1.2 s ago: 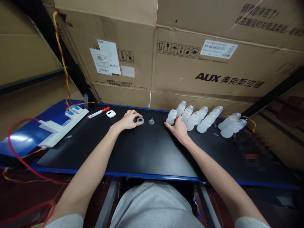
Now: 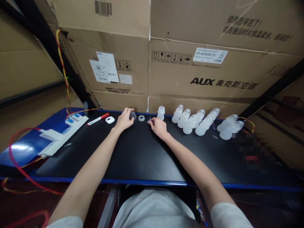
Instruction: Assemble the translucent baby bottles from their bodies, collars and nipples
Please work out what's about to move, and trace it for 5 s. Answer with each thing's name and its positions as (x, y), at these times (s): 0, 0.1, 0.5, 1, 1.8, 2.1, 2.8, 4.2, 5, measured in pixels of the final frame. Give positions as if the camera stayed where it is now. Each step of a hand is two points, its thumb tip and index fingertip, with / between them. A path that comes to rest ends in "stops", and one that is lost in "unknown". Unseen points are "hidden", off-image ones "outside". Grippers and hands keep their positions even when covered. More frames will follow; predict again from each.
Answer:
translucent bottle body: (177, 117) (177, 117) (177, 117) (169, 119) (154, 125) (151, 124) (128, 118) (135, 123) (147, 126)
clear dome bottle cap: (180, 108) (180, 108) (180, 108) (173, 110) (158, 115) (157, 115) (158, 109) hidden (131, 123)
translucent collar ring: hidden hidden hidden hidden hidden hidden (131, 107) (140, 112) (146, 115)
clear silicone nipple: hidden hidden hidden hidden hidden hidden (131, 101) (143, 107) (147, 109)
left hand: (133, 118)/(135, 111) (133, 118)/(135, 110) (134, 118)/(135, 111) (134, 117)/(136, 111) (161, 129)/(156, 122) (156, 127)/(153, 121) (128, 106)/(137, 111) (146, 120)/(142, 120) (154, 121)/(150, 118)
right hand: (149, 122)/(151, 123) (149, 120)/(151, 121) (151, 119)/(151, 119) (168, 103)/(168, 100) (155, 115)/(160, 114) (149, 117)/(156, 119) (155, 111)/(156, 101) (139, 114)/(140, 100) (145, 118)/(145, 110)

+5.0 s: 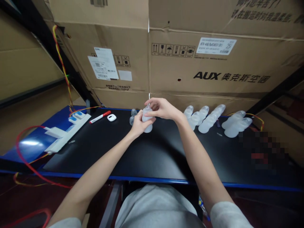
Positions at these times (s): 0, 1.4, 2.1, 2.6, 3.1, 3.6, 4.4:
translucent bottle body: (148, 124) (164, 118) stops
translucent collar ring: (147, 112) (145, 107) (145, 121) stops
clear silicone nipple: (148, 106) (147, 104) (151, 117) (150, 118) (151, 120) (152, 119) (152, 117)
left hand: (156, 119)/(151, 116) (143, 104)/(142, 101) (144, 120)/(146, 119) (140, 117)/(140, 116) (132, 121)/(136, 116) (134, 118)/(135, 111) (145, 122)/(144, 117)
right hand: (146, 116)/(146, 107) (146, 101)/(147, 102) (155, 115)/(152, 114) (154, 117)/(152, 116) (155, 118)/(153, 118) (154, 118)/(152, 116) (164, 125)/(168, 123)

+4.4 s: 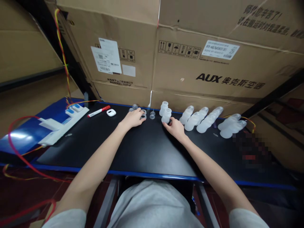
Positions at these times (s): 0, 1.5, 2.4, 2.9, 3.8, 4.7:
translucent bottle body: (191, 124) (191, 124) (175, 129) (158, 140) (131, 107) (164, 140)
clear dome bottle cap: (197, 115) (197, 115) (186, 121) (182, 128) (133, 120) (134, 118)
translucent collar ring: hidden hidden (181, 123) (172, 132) (132, 96) (170, 128)
clear silicone nipple: hidden hidden hidden (179, 129) (133, 90) (175, 123)
left hand: (144, 118)/(144, 114) (153, 116)/(153, 115) (173, 137)/(173, 120) (161, 132)/(170, 144) (131, 96)/(135, 98) (164, 136)/(171, 136)
right hand: (164, 123)/(168, 121) (162, 120)/(169, 113) (178, 120)/(182, 120) (178, 134)/(174, 124) (130, 124)/(131, 115) (175, 133)/(170, 114)

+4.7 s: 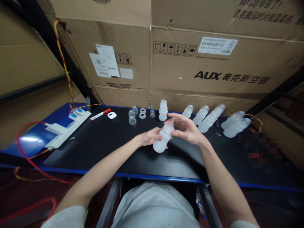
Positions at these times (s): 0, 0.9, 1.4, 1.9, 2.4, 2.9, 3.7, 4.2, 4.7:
translucent bottle body: (161, 141) (173, 134) (168, 122) (167, 120) stops
clear dome bottle cap: (133, 120) (133, 120) (133, 120) (133, 120) (133, 120) hidden hidden (133, 114) (129, 116)
translucent collar ring: (168, 129) (191, 113) (181, 117) (163, 123) (159, 126) (143, 120) stops
clear silicone nipple: (172, 123) (197, 109) (186, 114) (166, 122) (162, 125) (154, 130) (151, 120) stops
left hand: (161, 137)/(169, 136) (174, 138)/(174, 129) (169, 123)/(162, 115) (163, 124)/(162, 123) (161, 127)/(162, 127) (147, 119)/(145, 121) (143, 123)/(142, 119) (136, 116)/(136, 112) (130, 119)/(132, 111)
right hand: (171, 134)/(166, 115) (194, 111)/(198, 95) (177, 118)/(185, 101) (162, 127)/(165, 118) (164, 126)/(162, 128) (153, 133)/(155, 128) (152, 121)/(152, 114) (151, 119)/(152, 118) (166, 126)/(171, 123)

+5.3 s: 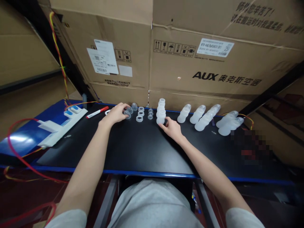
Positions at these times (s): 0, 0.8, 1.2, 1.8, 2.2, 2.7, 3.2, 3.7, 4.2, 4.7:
translucent bottle body: (183, 116) (182, 116) (167, 132) (154, 123) (126, 106) (120, 104) (155, 127) (158, 132) (162, 131) (164, 129)
clear dome bottle cap: (188, 108) (187, 108) (179, 123) (179, 119) (142, 130) (119, 123) stops
translucent collar ring: hidden hidden (174, 127) (155, 111) (123, 94) (122, 94) (161, 125) (165, 126) (163, 124) (166, 120)
clear silicone nipple: hidden hidden hidden (156, 104) (122, 88) (123, 88) (164, 124) (167, 124) (163, 121) (168, 118)
left hand: (128, 116)/(130, 108) (131, 107)/(135, 103) (172, 141)/(165, 125) (153, 124)/(161, 116) (118, 93)/(130, 97) (126, 99)/(124, 98) (158, 131)/(155, 122) (166, 138)/(166, 129) (165, 134)/(164, 126) (166, 133)/(165, 127)
right hand: (160, 124)/(163, 120) (183, 110)/(191, 101) (171, 121)/(176, 121) (175, 120)/(180, 114) (141, 135)/(139, 123) (131, 112)/(131, 109) (153, 126)/(161, 126) (161, 131)/(162, 121) (163, 127)/(163, 111) (171, 120)/(168, 115)

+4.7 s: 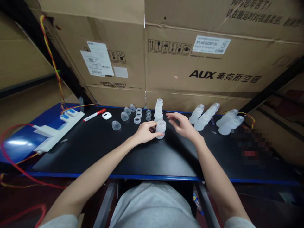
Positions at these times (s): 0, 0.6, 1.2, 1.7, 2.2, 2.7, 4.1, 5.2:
translucent bottle body: (161, 130) (161, 126) (158, 124) stops
translucent collar ring: (163, 121) (168, 116) (168, 118) (156, 138) (150, 142) (153, 128) (134, 127) (134, 123)
clear silicone nipple: (165, 119) (171, 114) (172, 116) (155, 135) (150, 139) (156, 128) (146, 141) (144, 122)
left hand: (164, 134)/(163, 128) (161, 129)/(158, 122) (132, 110)/(125, 112) (121, 124)/(120, 116) (125, 117)/(122, 109) (153, 132)/(156, 128) (135, 131)/(136, 126) (136, 125)/(135, 124)
right hand: (168, 120)/(165, 116) (168, 118)/(170, 109) (167, 119)/(171, 114) (151, 143)/(152, 136) (147, 146)/(148, 138) (152, 134)/(159, 132) (147, 144)/(148, 140) (147, 117)/(147, 118)

